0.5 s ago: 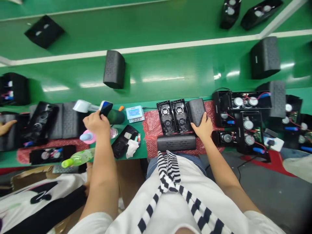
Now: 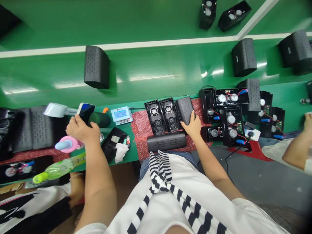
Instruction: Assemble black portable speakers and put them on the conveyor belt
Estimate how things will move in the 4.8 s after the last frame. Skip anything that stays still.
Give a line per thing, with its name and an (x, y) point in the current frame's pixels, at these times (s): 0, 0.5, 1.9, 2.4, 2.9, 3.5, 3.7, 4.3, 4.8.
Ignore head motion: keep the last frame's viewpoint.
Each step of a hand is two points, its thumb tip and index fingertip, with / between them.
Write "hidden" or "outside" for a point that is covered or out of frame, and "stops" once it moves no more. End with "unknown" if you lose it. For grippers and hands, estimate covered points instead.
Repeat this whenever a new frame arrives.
black portable speaker: (167, 142) (167, 142) (167, 142) (170, 140) (168, 146) (168, 150) (168, 149) stops
left hand: (94, 123)/(77, 114) (152, 119)/(150, 110) (176, 129)/(177, 123) (168, 143)/(164, 133) (168, 155)/(160, 140) (168, 159)/(165, 147) (168, 159)/(165, 147) (168, 159)/(165, 146) (166, 156)/(165, 145)
right hand: (182, 121)/(194, 111) (182, 121)/(194, 110) (186, 119)/(193, 112) (179, 110)/(187, 99) (175, 152)/(170, 139) (174, 158)/(168, 145) (174, 157)/(170, 145) stops

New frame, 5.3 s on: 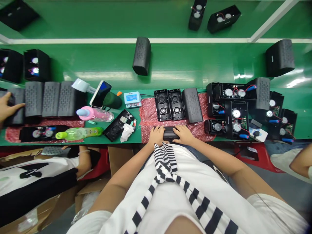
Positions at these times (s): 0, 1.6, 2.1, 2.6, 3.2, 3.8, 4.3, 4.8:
black portable speaker: (169, 134) (170, 105) (163, 104) (163, 107) (183, 51) (190, 55) stops
black portable speaker: (193, 105) (193, 105) (193, 105) (193, 105) (193, 105) (192, 105) (191, 106) (176, 120)
left hand: (168, 141)/(165, 129) (158, 111)/(138, 84) (161, 121)/(159, 97) (158, 112)/(163, 103) (156, 109)/(151, 103) (157, 111)/(154, 108) (181, 114)/(177, 106) (164, 126)/(170, 118)
right hand: (174, 141)/(173, 130) (182, 116)/(169, 118) (170, 132)/(181, 111) (167, 129)/(181, 98) (183, 56)/(185, 52) (191, 96)/(196, 90) (191, 112)/(193, 107) (182, 130)/(182, 107)

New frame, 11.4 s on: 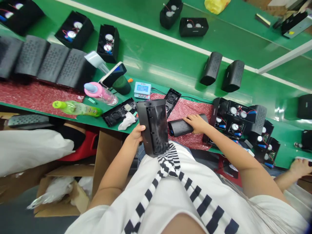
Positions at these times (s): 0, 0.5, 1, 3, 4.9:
black portable speaker: (154, 127) (142, 139) (133, 143) (133, 136) hidden
black speaker grille cover: (171, 102) (171, 102) (171, 102) (171, 102) (191, 98)
left hand: (145, 127)/(152, 122) (134, 138)/(141, 134) (124, 143)/(132, 139) (125, 136)/(133, 133) unknown
right hand: (192, 132)/(183, 118) (189, 131)/(180, 119) (188, 131)/(180, 118) (188, 132)/(181, 119) (196, 101)/(195, 100)

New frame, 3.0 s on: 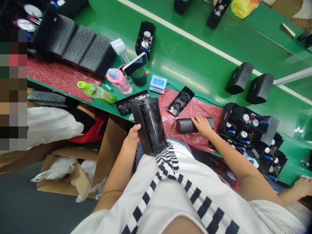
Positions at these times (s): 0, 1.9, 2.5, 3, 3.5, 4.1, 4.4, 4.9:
black portable speaker: (149, 125) hidden (179, 99) stops
black speaker grille cover: (181, 101) (203, 99) (210, 103) (237, 111) (243, 128) (240, 155) (236, 160) (218, 138)
open speaker body with drivers: (146, 40) (146, 40) (146, 40) (167, 40) (189, 44) (235, 101) (229, 105) (228, 108)
right hand: (197, 131)/(192, 118) (209, 102)/(208, 101) (224, 97)/(221, 98) (243, 97)/(241, 99) (252, 117)/(248, 120) (258, 153)/(252, 153) (253, 159)/(247, 158) (246, 143)/(235, 138)

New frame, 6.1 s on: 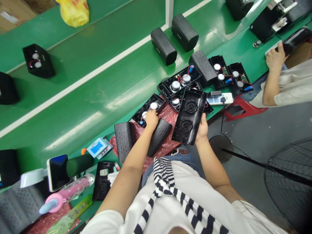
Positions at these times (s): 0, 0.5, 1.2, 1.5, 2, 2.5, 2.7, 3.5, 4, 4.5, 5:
black portable speaker: (124, 140) (124, 140) (124, 140) (124, 140) (124, 140) (124, 140) (124, 140) (124, 140) (123, 140) (126, 151) (133, 166)
black speaker grille cover: (189, 116) (189, 119) (149, 115) (150, 113) stops
open speaker body with drivers: (149, 110) (147, 110) (150, 123) (152, 119) (152, 118) (153, 117) (153, 117) (154, 117) stops
left hand: (155, 113)/(155, 112) (153, 112)/(154, 111) (140, 124)/(134, 121) (142, 120)/(135, 119) (142, 121)/(136, 121) (142, 121)/(136, 121) (141, 125)/(135, 123) (154, 141)/(151, 135) (132, 143)/(113, 139) (117, 162)/(119, 145) (133, 178)/(122, 154)
right hand: (203, 112)/(191, 111) (202, 116)/(186, 112) (149, 111)/(152, 114) (151, 113)/(156, 112) (158, 116)/(144, 108) (158, 116)/(144, 108) (158, 116)/(145, 109) (153, 117)/(140, 104) (140, 106)/(140, 98) unknown

